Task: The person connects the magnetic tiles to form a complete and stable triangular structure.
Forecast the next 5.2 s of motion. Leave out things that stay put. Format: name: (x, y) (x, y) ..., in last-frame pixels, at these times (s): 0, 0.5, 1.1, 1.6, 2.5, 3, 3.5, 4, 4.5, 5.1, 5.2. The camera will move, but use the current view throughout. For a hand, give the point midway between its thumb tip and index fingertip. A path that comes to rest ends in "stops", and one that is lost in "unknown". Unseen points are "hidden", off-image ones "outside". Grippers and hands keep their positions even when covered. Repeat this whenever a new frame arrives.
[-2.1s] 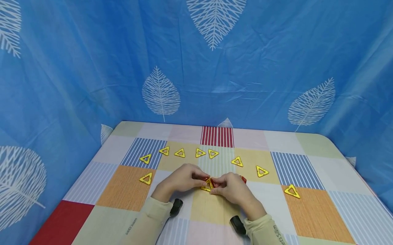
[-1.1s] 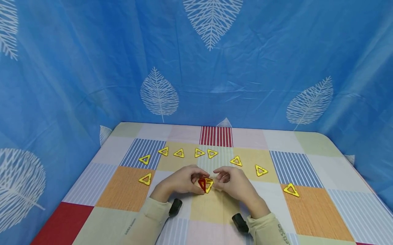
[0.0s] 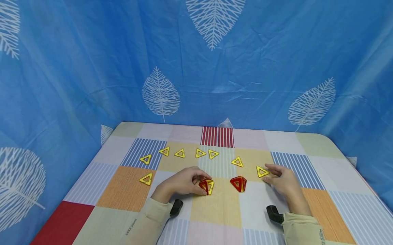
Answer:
red and yellow tile pyramid: (207, 186) (207, 186) (207, 186) (206, 186) (206, 186) (207, 184) (209, 184) (219, 178) stops
yellow triangular magnetic tile: (262, 172) (261, 173) (253, 166) (228, 178) (211, 186) hidden hidden hidden hidden hidden hidden
left hand: (211, 188) (211, 188) (210, 188) (211, 187) (210, 187) (210, 186) (207, 183) (208, 183) (208, 184) (195, 186) (188, 183)
right hand: (267, 172) (265, 174) (255, 166) (230, 178) (213, 187) (210, 187) (210, 188) (220, 181) stops

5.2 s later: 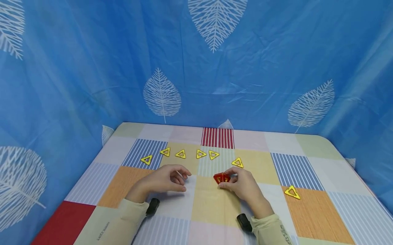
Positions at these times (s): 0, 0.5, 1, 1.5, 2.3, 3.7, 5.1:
yellow triangular magnetic tile: (148, 179) (148, 179) (148, 180) (169, 176) (205, 190) stops
yellow triangular magnetic tile: (292, 193) (292, 193) (292, 193) (292, 193) (292, 193) hidden (286, 182)
left hand: (189, 184) (154, 179) (151, 180) (173, 178) (208, 192) stops
right hand: (223, 181) (223, 181) (223, 181) (223, 181) (223, 181) (258, 166) (291, 184)

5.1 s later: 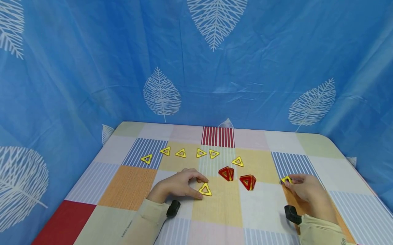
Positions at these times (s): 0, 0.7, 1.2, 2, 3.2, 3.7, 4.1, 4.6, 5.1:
yellow triangular magnetic tile: (287, 181) (281, 177) (273, 169) (238, 179) (214, 190) stops
left hand: (208, 191) (207, 191) (207, 191) (207, 190) (209, 192) (209, 192) (206, 188) (159, 154) (145, 159)
right hand: (291, 183) (286, 179) (276, 169) (239, 179) (214, 192) stops

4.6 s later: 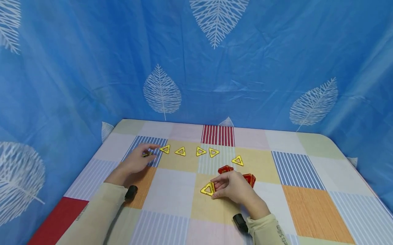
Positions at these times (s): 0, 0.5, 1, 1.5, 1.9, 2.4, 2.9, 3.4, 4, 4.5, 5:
yellow triangular magnetic tile: (147, 157) (147, 157) (148, 156) (162, 154) (180, 160) (201, 176) (206, 183) (206, 184) (206, 185) (207, 184) hidden
left hand: (158, 153) (144, 157) (146, 157) (162, 154) (181, 158) (203, 174) (206, 184) stops

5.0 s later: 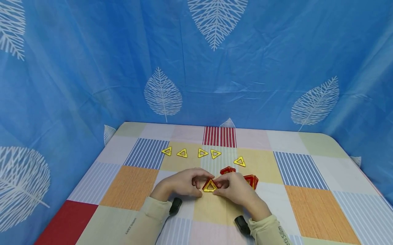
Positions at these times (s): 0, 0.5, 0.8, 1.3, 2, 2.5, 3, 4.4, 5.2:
yellow triangular magnetic tile: (239, 162) (239, 162) (239, 162) (239, 162) (240, 161) (241, 160) (240, 159) (214, 188) hidden
right hand: (214, 189) (222, 177) (237, 162) (246, 162) (245, 165) (245, 161) (242, 159) (215, 189) (211, 189)

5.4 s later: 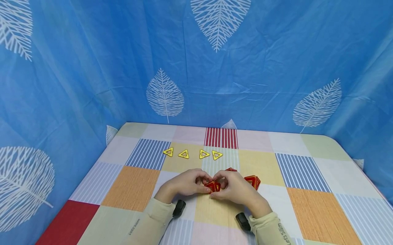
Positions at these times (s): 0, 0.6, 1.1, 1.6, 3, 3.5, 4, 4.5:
red and yellow tile pyramid: (231, 169) (236, 165) (240, 165) stops
red and yellow tile pyramid: (253, 181) (257, 179) (264, 180) stops
yellow triangular magnetic tile: (213, 186) (222, 179) (227, 178) (227, 178) (227, 178) (227, 178) (227, 177) (231, 177)
yellow triangular magnetic tile: (169, 152) (169, 152) (169, 152) (169, 152) (173, 153) (190, 160) (212, 185) (212, 189)
left hand: (214, 188) (213, 184) (213, 185) (200, 171) (172, 152) (191, 161) (214, 187) (213, 191)
right hand: (212, 190) (223, 182) (228, 179) (228, 180) (228, 180) (228, 180) (228, 180) (232, 179)

